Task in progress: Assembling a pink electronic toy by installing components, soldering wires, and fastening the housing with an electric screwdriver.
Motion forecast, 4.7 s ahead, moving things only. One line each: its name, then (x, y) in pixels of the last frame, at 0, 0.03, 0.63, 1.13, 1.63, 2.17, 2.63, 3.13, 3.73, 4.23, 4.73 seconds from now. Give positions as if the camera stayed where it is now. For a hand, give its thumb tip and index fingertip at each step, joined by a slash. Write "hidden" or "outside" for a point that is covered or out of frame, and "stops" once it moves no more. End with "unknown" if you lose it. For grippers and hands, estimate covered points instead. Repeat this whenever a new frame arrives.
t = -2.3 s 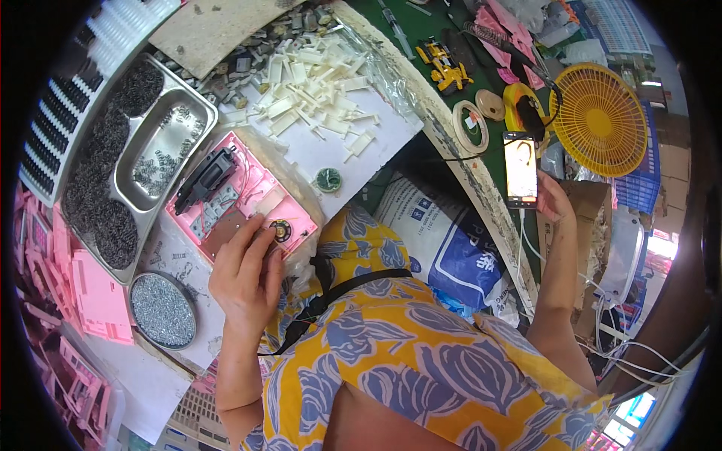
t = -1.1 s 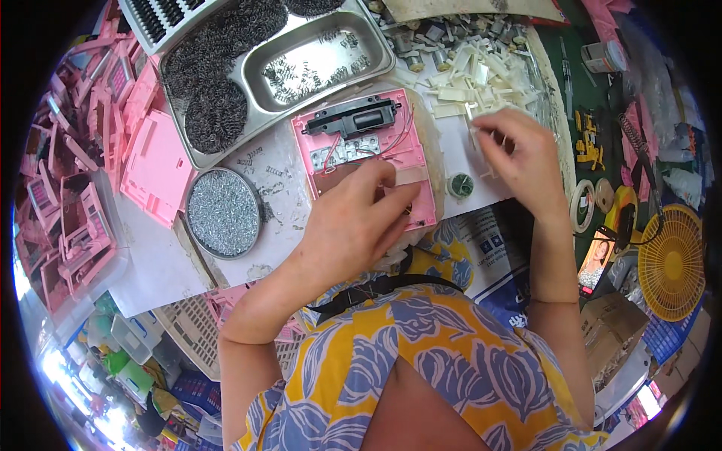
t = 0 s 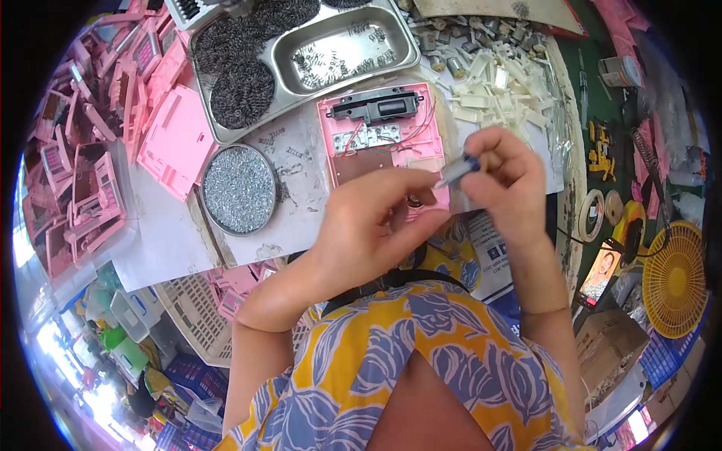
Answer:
small silver motor with blue cap: (457, 170) (455, 175) (459, 163) (499, 162) (510, 165) (495, 161) (494, 172) (504, 177) (480, 186) (452, 196) (446, 201)
left hand: (432, 212)/(424, 184) (439, 214)/(432, 191) (432, 189)/(435, 180) outside outside (358, 90)/(359, 77) (344, 194)/(340, 182) (372, 224)/(375, 211) (367, 220)/(371, 211) (393, 221)/(394, 211) (394, 220)/(372, 198)
right hand: (463, 166)/(466, 141) (457, 183)/(459, 157) (462, 175)/(453, 146) (491, 182)/(488, 142) (499, 191)/(501, 149) (491, 185)/(485, 141) (488, 196)/(483, 150) (501, 199)/(500, 162) (477, 197)/(472, 167) (449, 226)/(441, 175) (444, 234)/(432, 179)

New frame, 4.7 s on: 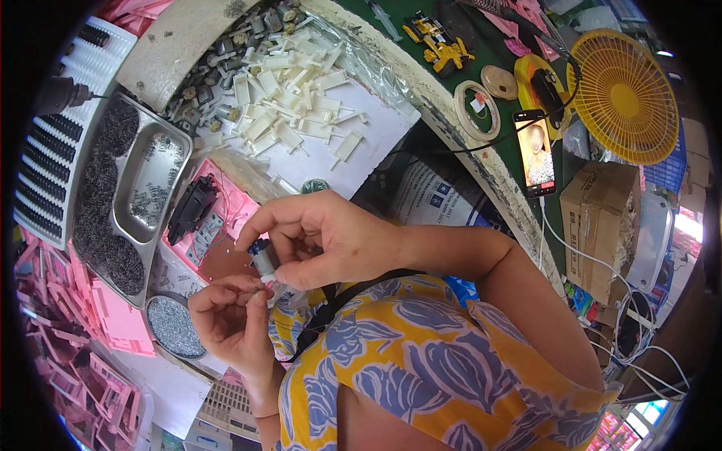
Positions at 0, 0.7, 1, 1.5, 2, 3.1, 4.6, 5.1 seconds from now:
small silver motor with blue cap: (264, 258) (268, 251) (262, 255) (270, 294) (240, 301) (252, 238) (234, 200) hidden
left hand: (259, 292)/(226, 292) (275, 276)/(245, 272) (274, 280)/(243, 274) (257, 302)/(232, 312) (235, 308)/(222, 311) (226, 274)/(205, 260) (209, 241)/(202, 247) (234, 241)/(216, 228)
right hand: (282, 287)/(241, 251) (289, 271)/(254, 235) (286, 274)/(248, 241) (292, 298)/(268, 287) (263, 304)/(239, 295) (279, 238)/(256, 233) (250, 194)/(239, 182) (236, 220)/(233, 211)

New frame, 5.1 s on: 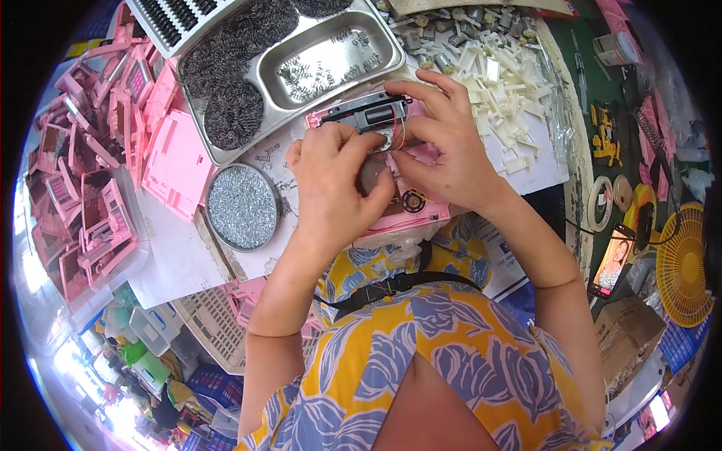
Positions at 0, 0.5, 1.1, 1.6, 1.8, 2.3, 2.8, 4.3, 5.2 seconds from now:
black-handled soldering iron: (660, 158) (660, 158) (660, 158) (660, 158) (660, 158) (660, 158) (660, 158) (584, 122) (573, 106)
thin red wire: hidden hidden hidden (383, 155) (387, 155) (395, 168) (405, 162) (380, 156) (376, 156)
left hand: (385, 169)/(379, 146) (345, 178)/(334, 180) (374, 161)/(379, 147) (371, 155)/(372, 147) (376, 156)/(377, 148) (378, 169)/(378, 163) (395, 169)/(391, 163) (371, 157)/(371, 157) (366, 162)/(368, 158)
right hand: (402, 153)/(407, 144) (397, 159)/(400, 146) (393, 174)/(394, 166) (513, 177)/(516, 172) (616, 163)/(618, 158) (611, 80)/(611, 68) (666, 176)/(662, 172) (568, 115)/(577, 99) (565, 104)/(574, 88)

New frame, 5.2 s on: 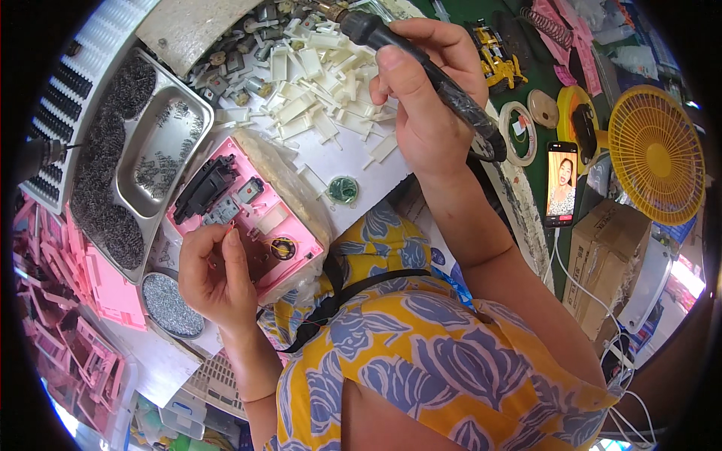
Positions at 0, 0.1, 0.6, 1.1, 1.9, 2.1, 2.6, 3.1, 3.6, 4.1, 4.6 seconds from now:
black-handled soldering iron: (400, 54) (402, 55) (397, 58) (388, 60) (392, 59) (392, 59) (390, 62) (389, 62) (389, 62) (365, 142) (363, 139)
thin red wire: (232, 223) (233, 223) (233, 224) (237, 218) (236, 215) (234, 215) (233, 213) (226, 228) (236, 214) (253, 190) (242, 209)
left hand: (227, 234)/(226, 230) (226, 232)/(226, 228) (227, 231)/(224, 231) (229, 225)/(224, 223) (231, 221)/(223, 220) (227, 221)/(221, 221) (228, 218)/(220, 219) (219, 235)/(219, 227) (228, 221)/(225, 216) (251, 206)/(241, 203) (235, 218)/(233, 211)
right hand: (390, 58)/(400, 28) (391, 59)/(400, 29) (387, 61)/(396, 31) (378, 63)/(388, 34) (381, 62)/(390, 34) (382, 61)/(391, 33) (378, 63)/(386, 38) (378, 62)/(383, 39) (376, 64)/(383, 38) (387, 163)/(398, 130) (363, 155)/(359, 125)

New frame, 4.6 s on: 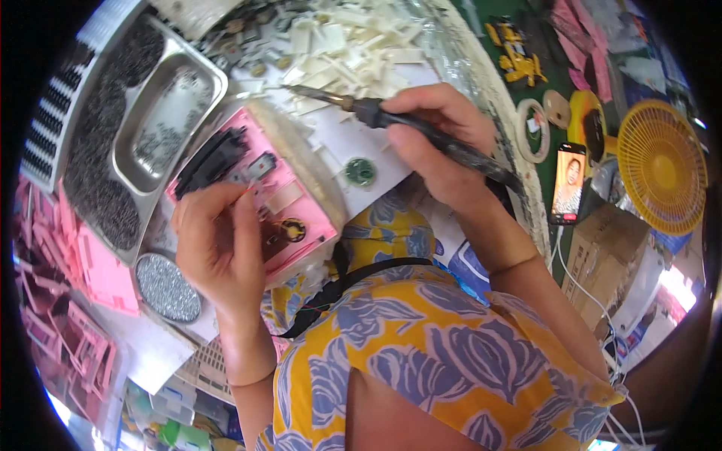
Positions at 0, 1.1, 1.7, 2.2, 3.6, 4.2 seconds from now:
black-handled soldering iron: (397, 121) (400, 101) (403, 84) (408, 70) (438, 59) (438, 57)
right hand: (389, 137)/(389, 106) (379, 112)/(387, 77) (377, 99)/(388, 59) (398, 87)/(413, 49) (432, 67)/(443, 34) (428, 72)/(444, 37)

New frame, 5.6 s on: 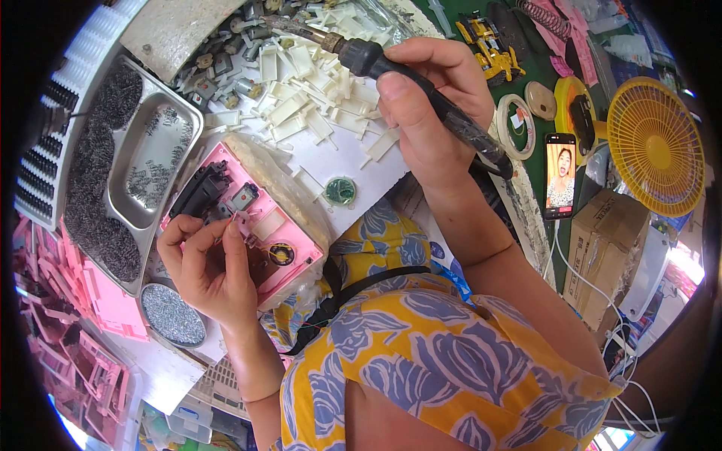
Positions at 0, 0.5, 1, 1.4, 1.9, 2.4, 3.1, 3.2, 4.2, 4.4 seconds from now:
black-handled soldering iron: (389, 72) (389, 72) (386, 70) (383, 71) (381, 73) (382, 74) (383, 120) (385, 149) (358, 192) (351, 202)
thin red wire: (235, 218) (234, 216) (234, 216) (234, 217) (233, 217) (233, 217) (249, 209) (250, 208) (257, 197) (258, 197)
left hand: (230, 224)/(223, 222) (230, 224)/(223, 222) (230, 223)/(223, 221) (227, 225)/(223, 224) (225, 226)/(222, 224) (226, 225)/(223, 223) (248, 219)/(236, 220) (249, 219)/(240, 219) (255, 212)/(245, 210) (255, 211)/(244, 209)
right hand: (379, 92)/(392, 51) (376, 88)/(390, 47) (373, 88)/(388, 49) (369, 90)/(384, 51) (368, 90)/(380, 52) (369, 91)/(381, 53) (404, 147)/(407, 113) (404, 169)/(407, 137) (364, 205)/(363, 184) (358, 213)/(352, 199)

